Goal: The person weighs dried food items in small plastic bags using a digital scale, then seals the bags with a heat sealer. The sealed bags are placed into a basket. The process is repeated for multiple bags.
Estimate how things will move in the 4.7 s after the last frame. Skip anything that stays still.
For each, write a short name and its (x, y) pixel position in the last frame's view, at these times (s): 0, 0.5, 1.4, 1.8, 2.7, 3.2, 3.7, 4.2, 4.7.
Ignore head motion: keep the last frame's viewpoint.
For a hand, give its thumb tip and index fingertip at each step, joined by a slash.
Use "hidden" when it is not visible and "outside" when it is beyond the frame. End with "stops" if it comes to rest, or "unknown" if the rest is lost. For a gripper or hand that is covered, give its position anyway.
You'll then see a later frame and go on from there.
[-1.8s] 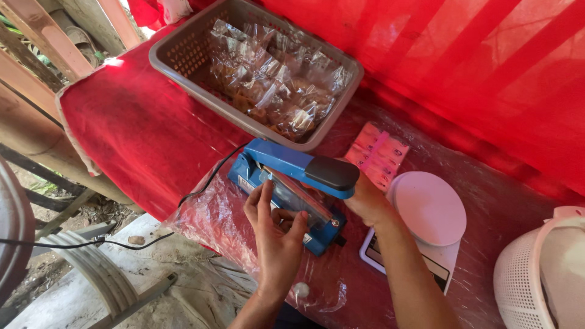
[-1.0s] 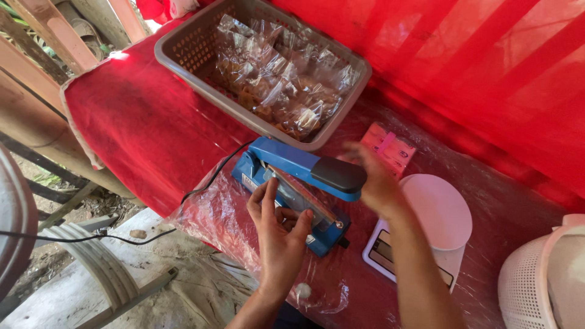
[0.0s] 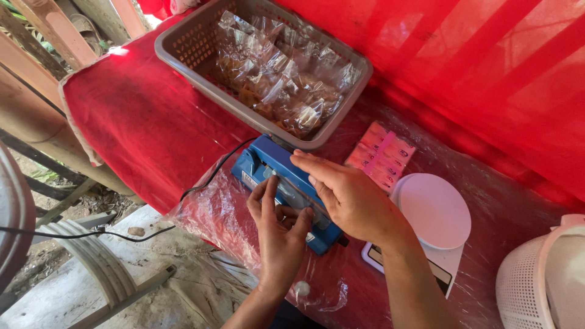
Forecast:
right hand: (311, 182)/(294, 156) (314, 191)/(297, 161) (320, 196)/(296, 164) (317, 197)/(294, 165) stops

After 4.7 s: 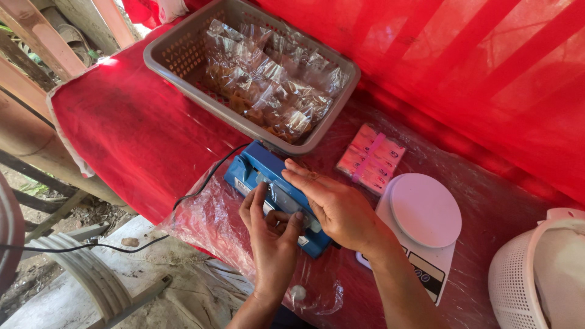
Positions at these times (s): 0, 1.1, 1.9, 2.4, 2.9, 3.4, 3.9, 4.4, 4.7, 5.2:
blue heat sealer: (281, 190) (281, 189) (269, 195) stops
clear bag of dried food: (284, 200) (287, 201) (443, 260) (463, 222) (465, 222) (450, 217) (454, 170) (334, 98) (243, 73) (216, 83)
left hand: (298, 216)/(264, 183) (297, 215)/(263, 183) (455, 241)/(486, 215) (457, 228)/(456, 216) (462, 222)/(459, 219) (448, 215)/(445, 213) (434, 243)/(434, 206) (327, 141)/(327, 122) (275, 116)/(272, 89) (238, 94)/(227, 73)
right hand: (311, 201)/(286, 170) (310, 188)/(290, 161) (496, 295)/(456, 223) (469, 243)/(476, 218) (462, 230)/(459, 216) (452, 226)/(449, 210) (482, 170)/(468, 161) (357, 82)/(345, 87) (255, 59)/(252, 64) (223, 90)/(219, 83)

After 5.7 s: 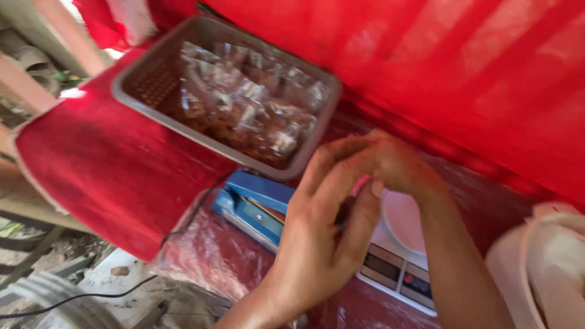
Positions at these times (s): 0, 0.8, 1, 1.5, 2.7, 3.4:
empty clear plastic bag: hidden hidden hidden (406, 208) (440, 235) (452, 259)
left hand: (373, 185)/(377, 156) (427, 240)/(444, 219) (402, 230)/(420, 214) (412, 228)/(430, 216) (421, 232)/(413, 242) (457, 265)/(441, 269)
right hand: (351, 176)/(342, 168) (363, 205)/(363, 194) (359, 206)/(362, 193) (382, 214)/(378, 196) (471, 256)/(463, 257) (448, 284)/(461, 278)

